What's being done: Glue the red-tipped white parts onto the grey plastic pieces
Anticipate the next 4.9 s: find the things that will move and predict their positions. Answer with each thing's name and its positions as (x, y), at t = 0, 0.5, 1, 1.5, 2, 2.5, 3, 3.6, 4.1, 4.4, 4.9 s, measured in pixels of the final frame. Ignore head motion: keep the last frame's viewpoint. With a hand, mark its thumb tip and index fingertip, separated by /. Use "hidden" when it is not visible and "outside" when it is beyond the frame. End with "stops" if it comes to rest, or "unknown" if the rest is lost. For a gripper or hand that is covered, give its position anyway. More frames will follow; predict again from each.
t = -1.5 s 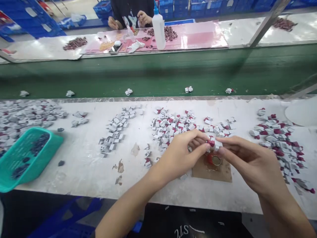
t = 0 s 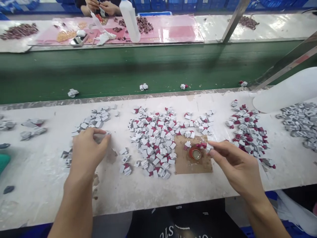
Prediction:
red-tipped white part: (207, 146) (184, 133) (179, 131) (172, 139) (126, 79) (164, 81) (146, 85) stops
grey plastic piece: (101, 138) (107, 126) (169, 131) (167, 139) (128, 77) (168, 82) (143, 87) stops
red-tipped white part: (184, 87) (184, 87) (184, 87) (184, 87) (151, 88) (205, 132) (212, 162) (207, 157) (204, 159) (213, 146) (204, 138)
grey plastic piece: hidden hidden hidden hidden hidden hidden hidden hidden (116, 135) (137, 128) (193, 136)
left hand: (107, 136)/(105, 135) (133, 132)/(124, 130) (182, 142)/(175, 133) (184, 149)/(175, 141) (139, 90)/(136, 89) (171, 88)/(169, 86) (107, 121)/(107, 115) (116, 129)/(117, 127) (122, 136)/(117, 132) (143, 132)/(141, 121) (200, 140)/(199, 134)
right hand: (211, 151)/(207, 144) (190, 136)/(188, 127) (184, 135)/(183, 127) (176, 144)/(173, 138) (150, 88)/(145, 84) (202, 130)/(201, 129) (213, 166)/(213, 157) (210, 161)/(206, 157) (209, 161)/(204, 157) (215, 147)/(213, 141) (205, 139)/(202, 133)

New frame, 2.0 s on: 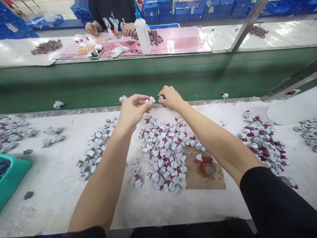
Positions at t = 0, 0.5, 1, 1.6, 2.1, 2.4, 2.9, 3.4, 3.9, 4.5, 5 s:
red-tipped white part: (149, 100) (177, 94) (165, 103) stops
grey plastic piece: (153, 100) (180, 95) (162, 105) stops
red-tipped white part: (161, 98) (218, 146) (226, 178) (223, 174) (220, 176) (232, 165) (223, 158) (164, 126) (188, 95) stops
grey plastic piece: hidden hidden hidden hidden (128, 144) (151, 140) (210, 153) (161, 127) (190, 95) (182, 98) (182, 98)
red-tipped white part: (225, 95) (225, 95) (225, 95) (225, 95) (225, 95) (225, 95) (225, 95) (225, 95) (213, 104) (249, 141) (218, 177)
left hand: (152, 102)/(149, 100) (181, 98)/(179, 96) (121, 130)/(120, 125) (129, 139)/(129, 137) (134, 146)/(129, 141) (157, 145)/(155, 134) (218, 159)/(216, 151) (169, 129)/(167, 123) (189, 98)/(188, 95) (224, 130)/(231, 126) (194, 159)/(193, 150)
right hand: (161, 98)/(156, 94) (217, 146)/(214, 143) (227, 182)/(226, 172) (226, 178)/(221, 173) (224, 178)/(219, 174) (234, 166)/(230, 158) (223, 157)/(220, 150) (179, 108)/(175, 104) (205, 104)/(206, 105) (241, 131)/(229, 136) (217, 174)/(212, 167)

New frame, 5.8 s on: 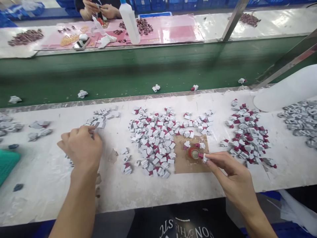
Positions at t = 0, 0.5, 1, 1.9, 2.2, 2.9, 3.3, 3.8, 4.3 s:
red-tipped white part: (203, 157) (199, 159) (209, 152) (200, 137) (199, 135) (187, 139) (166, 126) (133, 96) (150, 87)
grey plastic piece: hidden hidden (118, 140) (184, 136) (183, 132) (181, 137) (164, 128) (135, 101) (153, 88)
red-tipped white part: (195, 87) (195, 87) (195, 87) (195, 87) (195, 87) (195, 87) (195, 87) (140, 83) hidden
red-tipped white part: (242, 81) (242, 81) (242, 81) (242, 81) (242, 81) (242, 81) (242, 81) (242, 81) (186, 79)
left hand: (94, 131)/(96, 131) (97, 136)/(97, 135) (122, 141)/(119, 143) (191, 140)/(185, 133) (186, 134)/(187, 130) (187, 141)/(192, 137) (169, 129)/(170, 122) (139, 100)/(137, 96) (151, 91)/(150, 87)
right hand: (206, 160)/(202, 159) (205, 162)/(201, 159) (213, 152)/(212, 149) (200, 137)/(197, 131) (198, 136)/(194, 131) (189, 141)/(186, 139) (171, 124)/(168, 121) (143, 85)/(140, 88) (188, 89)/(183, 89)

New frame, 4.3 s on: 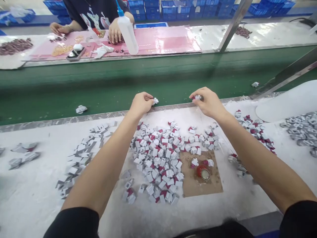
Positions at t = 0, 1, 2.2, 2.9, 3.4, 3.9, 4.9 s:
red-tipped white part: (154, 101) (105, 134) stops
grey plastic piece: (157, 101) (102, 136) stops
red-tipped white part: (197, 98) (254, 207) outside (230, 207) (219, 193) (244, 214) (177, 116)
grey plastic piece: hidden hidden hidden hidden (120, 184) (184, 191) (177, 118)
left hand: (154, 104)/(153, 99) (239, 195)/(242, 190) (103, 196)/(102, 184) (108, 179)/(105, 177) (116, 187)/(120, 180) (195, 191)/(193, 180) (175, 117)/(175, 115)
right hand: (193, 101)/(187, 101) (243, 190)/(234, 184) (243, 225)/(240, 209) (226, 190)/(222, 185) (220, 185)/(214, 183) (239, 197)/(232, 187) (194, 107)/(189, 101)

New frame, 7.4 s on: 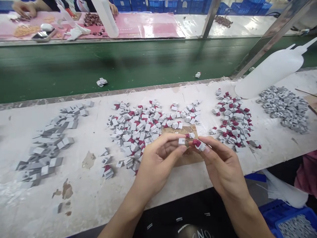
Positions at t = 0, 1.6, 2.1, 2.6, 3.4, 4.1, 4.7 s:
red-tipped white part: (199, 144) (145, 81) (136, 81) stops
grey plastic piece: (182, 141) (149, 80) (133, 83) stops
red-tipped white part: (198, 75) hidden hidden (210, 151) (191, 144) (195, 148) (157, 100)
grey plastic piece: hidden hidden (61, 146) (142, 167) (174, 179) (190, 147) (156, 103)
red-tipped white part: (252, 69) (252, 69) (252, 69) (252, 69) (252, 69) (252, 69) (194, 75)
left hand: (189, 145)/(190, 139) (153, 87)/(149, 79) (73, 139)/(76, 137) (147, 177)/(151, 173) (170, 182)/(179, 181) (194, 151)/(194, 148) (160, 106)/(160, 102)

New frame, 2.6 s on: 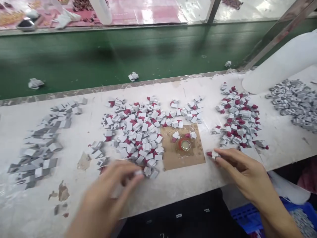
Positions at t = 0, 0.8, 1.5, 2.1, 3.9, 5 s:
red-tipped white part: (213, 155) (193, 152) (198, 162) (153, 99) (122, 81) (122, 81)
grey plastic piece: (138, 173) (172, 187) (192, 163) (151, 103) (110, 88) (110, 88)
red-tipped white part: (228, 64) (228, 64) (228, 64) (197, 68) hidden (192, 151)
left hand: (144, 181)/(148, 177) (169, 186)/(178, 187) (196, 157)/(195, 154) (158, 105)/(157, 100) (46, 169)/(48, 166) (171, 190)/(180, 183)
right hand: (217, 157)/(213, 152) (197, 152)/(191, 147) (195, 154)/(191, 149) (193, 72)/(186, 61) unknown

